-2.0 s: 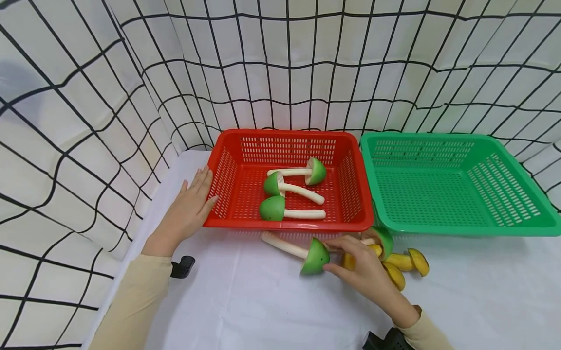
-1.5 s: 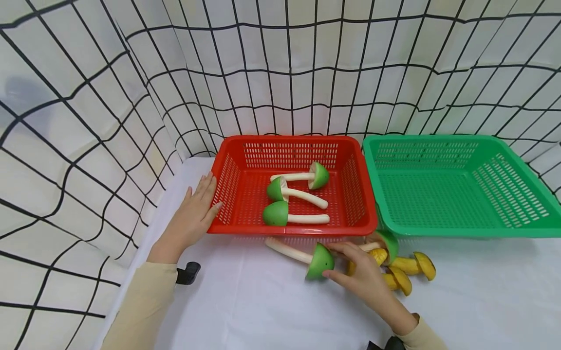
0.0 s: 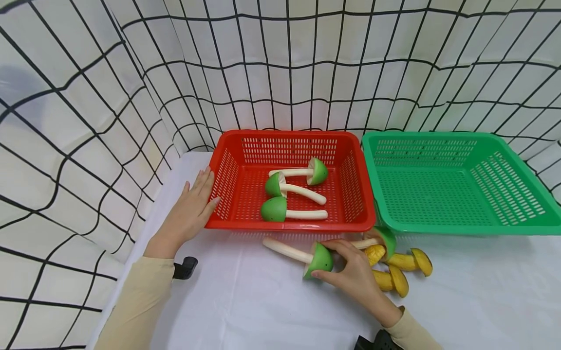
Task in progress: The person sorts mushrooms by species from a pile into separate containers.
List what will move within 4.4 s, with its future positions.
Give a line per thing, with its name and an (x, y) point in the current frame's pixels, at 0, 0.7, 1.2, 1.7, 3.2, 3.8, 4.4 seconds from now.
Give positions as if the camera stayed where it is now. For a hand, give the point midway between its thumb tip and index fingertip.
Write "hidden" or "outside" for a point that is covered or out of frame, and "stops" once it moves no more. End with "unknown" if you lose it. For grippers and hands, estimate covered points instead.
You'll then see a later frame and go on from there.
green-capped mushroom with white stem: (309, 258) (310, 259) (313, 259) (317, 250) (314, 195) stops
right hand: (305, 258) (309, 258) (313, 258) (318, 251) (317, 195) (311, 189) (309, 189)

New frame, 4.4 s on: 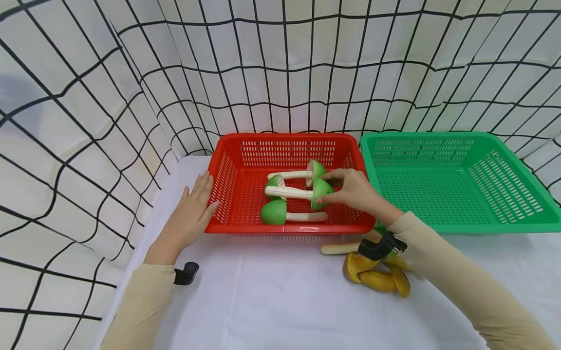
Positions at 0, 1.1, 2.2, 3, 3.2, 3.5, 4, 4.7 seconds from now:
green-capped mushroom with white stem: (359, 247) (359, 247) (359, 247) (373, 245) (373, 246) (373, 248) (378, 248) (390, 250)
right hand: (308, 191) (338, 198) (389, 243) (378, 245) (376, 247) (377, 246) (379, 246) (398, 249)

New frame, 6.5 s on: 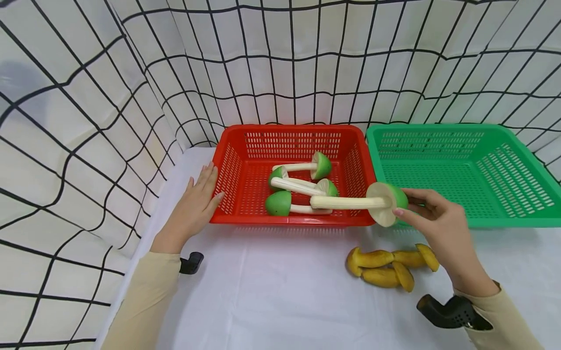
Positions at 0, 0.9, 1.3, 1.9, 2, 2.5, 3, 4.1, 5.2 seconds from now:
green-capped mushroom with white stem: (373, 203) (333, 161) (321, 158) (316, 164) stops
right hand: (384, 200) (340, 156) (326, 153) (320, 159) (318, 160) (326, 157) (339, 158) (514, 177) (522, 175)

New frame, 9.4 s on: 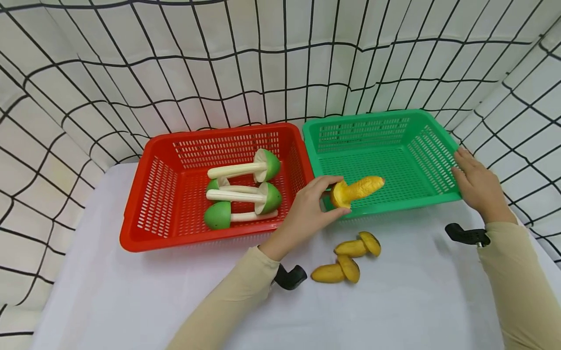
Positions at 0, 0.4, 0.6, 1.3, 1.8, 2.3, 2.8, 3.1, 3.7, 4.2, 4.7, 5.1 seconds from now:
yellow mushroom with brown cap: (357, 191) (367, 173) (365, 172) (374, 187) (358, 201) stops
yellow mushroom with brown cap: (337, 271) (337, 271) (337, 271) (337, 271) (337, 271) (337, 271) (337, 271) (337, 271) (338, 271) (338, 268) (339, 260) (337, 256)
left hand: (336, 194) (348, 177) (349, 175) (361, 189) (361, 182) (359, 190) (324, 255) (318, 267) (317, 272) (318, 272) (319, 264) (318, 260)

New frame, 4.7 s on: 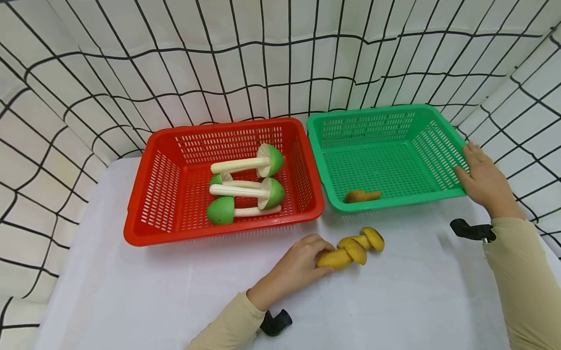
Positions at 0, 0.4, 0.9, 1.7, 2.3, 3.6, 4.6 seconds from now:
yellow mushroom with brown cap: (343, 256) (340, 252) (337, 250) (346, 244) (359, 229) (343, 198) (337, 196)
left hand: (322, 260) (321, 256) (318, 254) (324, 249) (337, 236) (321, 198) (317, 198)

